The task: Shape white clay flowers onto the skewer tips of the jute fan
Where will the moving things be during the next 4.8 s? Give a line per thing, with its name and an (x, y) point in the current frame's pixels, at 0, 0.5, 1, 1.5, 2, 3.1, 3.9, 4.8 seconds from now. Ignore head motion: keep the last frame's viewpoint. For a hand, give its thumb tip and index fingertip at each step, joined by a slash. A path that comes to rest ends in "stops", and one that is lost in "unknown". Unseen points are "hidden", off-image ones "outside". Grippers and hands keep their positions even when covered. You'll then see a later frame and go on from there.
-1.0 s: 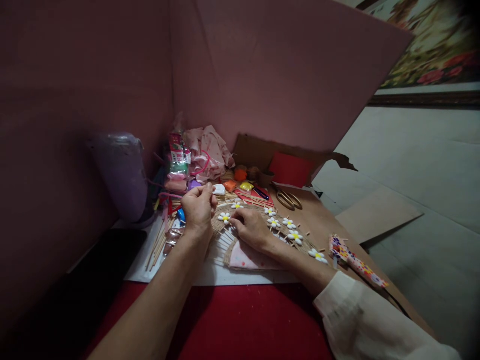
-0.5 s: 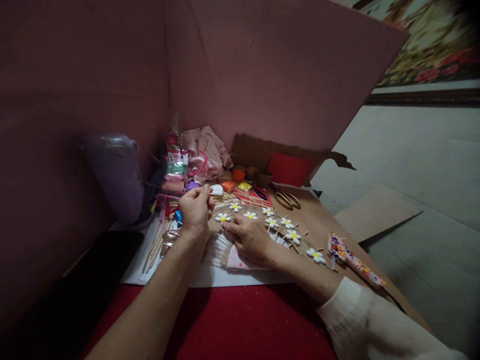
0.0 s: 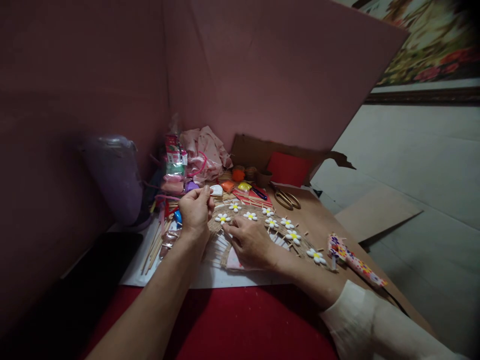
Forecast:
right hand: (230, 234)/(222, 230) (234, 226)/(233, 228) (232, 226)/(231, 227) (230, 231)/(227, 231) (231, 230)/(227, 230) (233, 216)/(224, 212) (233, 220)/(225, 221) (228, 220)/(221, 219)

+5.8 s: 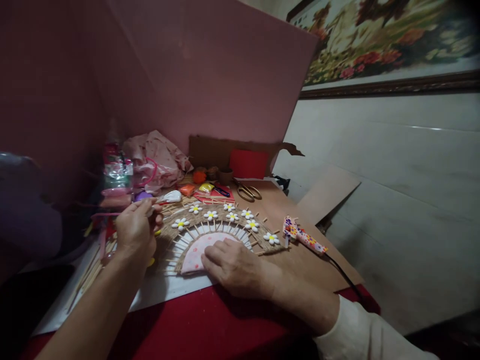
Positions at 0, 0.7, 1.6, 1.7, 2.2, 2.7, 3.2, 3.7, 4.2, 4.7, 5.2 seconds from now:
left hand: (156, 201)/(156, 201) (193, 205)/(192, 205) (224, 234)/(222, 238) (222, 230)/(220, 237) (221, 228)/(219, 231) (220, 222)/(218, 231) (222, 233)/(218, 235) (209, 213)/(211, 220) (215, 221)/(215, 220) (221, 221)/(222, 229) (221, 221)/(219, 231)
right hand: (209, 268)/(208, 266) (210, 271)/(209, 267) (220, 240)/(220, 236) (218, 242)/(218, 236) (221, 234)/(218, 233) (221, 234)/(219, 231) (219, 237)/(218, 234) (229, 227)/(226, 220) (226, 230)/(223, 226) (220, 236)/(222, 229) (222, 233)/(224, 232)

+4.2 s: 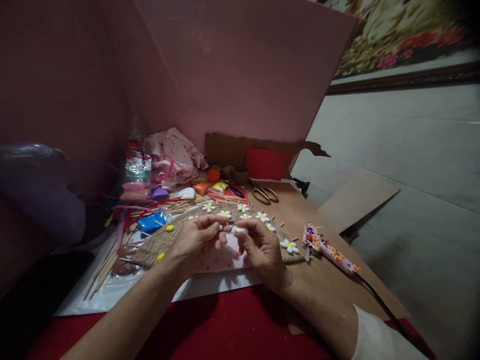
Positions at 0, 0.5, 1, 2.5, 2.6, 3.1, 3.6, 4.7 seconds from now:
small piece of white clay: (239, 231) (236, 235) (236, 232) (230, 226) (230, 228) (236, 231) (233, 231) (232, 227)
left hand: (228, 222)/(227, 220) (234, 223)/(234, 231) (234, 223)/(232, 233) (227, 220)/(225, 226) (227, 220)/(229, 222) (235, 228)/(233, 228) (239, 230)/(233, 232) (236, 229)/(231, 234)

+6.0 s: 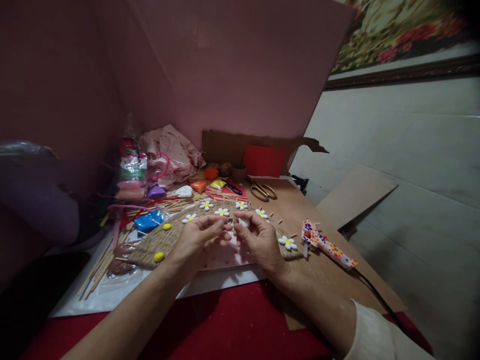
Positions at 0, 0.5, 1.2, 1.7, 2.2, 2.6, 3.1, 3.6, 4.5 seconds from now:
right hand: (235, 223)/(235, 215) (236, 227)/(235, 228) (238, 229)/(235, 232) (242, 226)/(233, 227) (240, 229)/(231, 228) (236, 232)/(229, 242) (232, 230)/(238, 240) (239, 229)/(235, 242) (242, 228)/(238, 245)

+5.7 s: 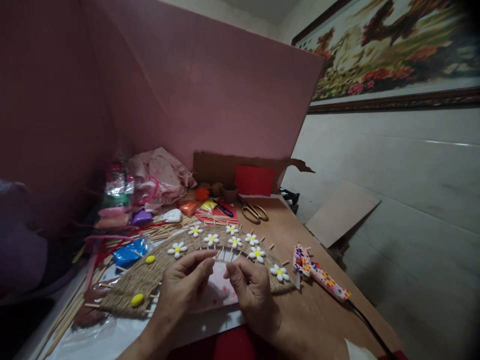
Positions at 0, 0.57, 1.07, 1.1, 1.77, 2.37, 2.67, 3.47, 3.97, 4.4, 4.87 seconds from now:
left hand: (215, 260)/(215, 256) (217, 259)/(218, 259) (216, 257)/(219, 259) (217, 258)/(219, 259) (222, 263)/(218, 285) (221, 259)/(220, 281) stops
right hand: (229, 267)/(226, 284) (230, 269)/(226, 284) (229, 269)/(226, 281) (228, 269)/(227, 278) (223, 275)/(219, 268) stops

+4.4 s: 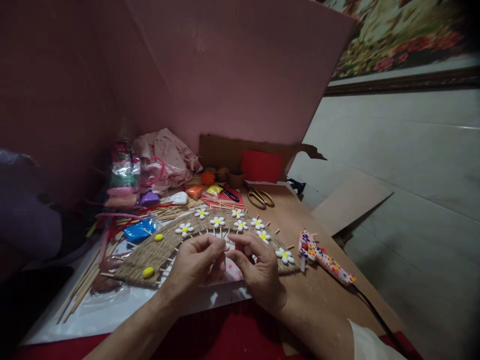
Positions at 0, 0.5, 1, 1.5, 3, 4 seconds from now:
small piece of white clay: (227, 246) (227, 245) (227, 246) (228, 246) (227, 246) (211, 234)
left hand: (226, 239)/(223, 258) (226, 238)/(225, 258) (226, 239)/(226, 255) (226, 238)/(223, 257) (226, 239)/(225, 248) (219, 235)/(217, 228)

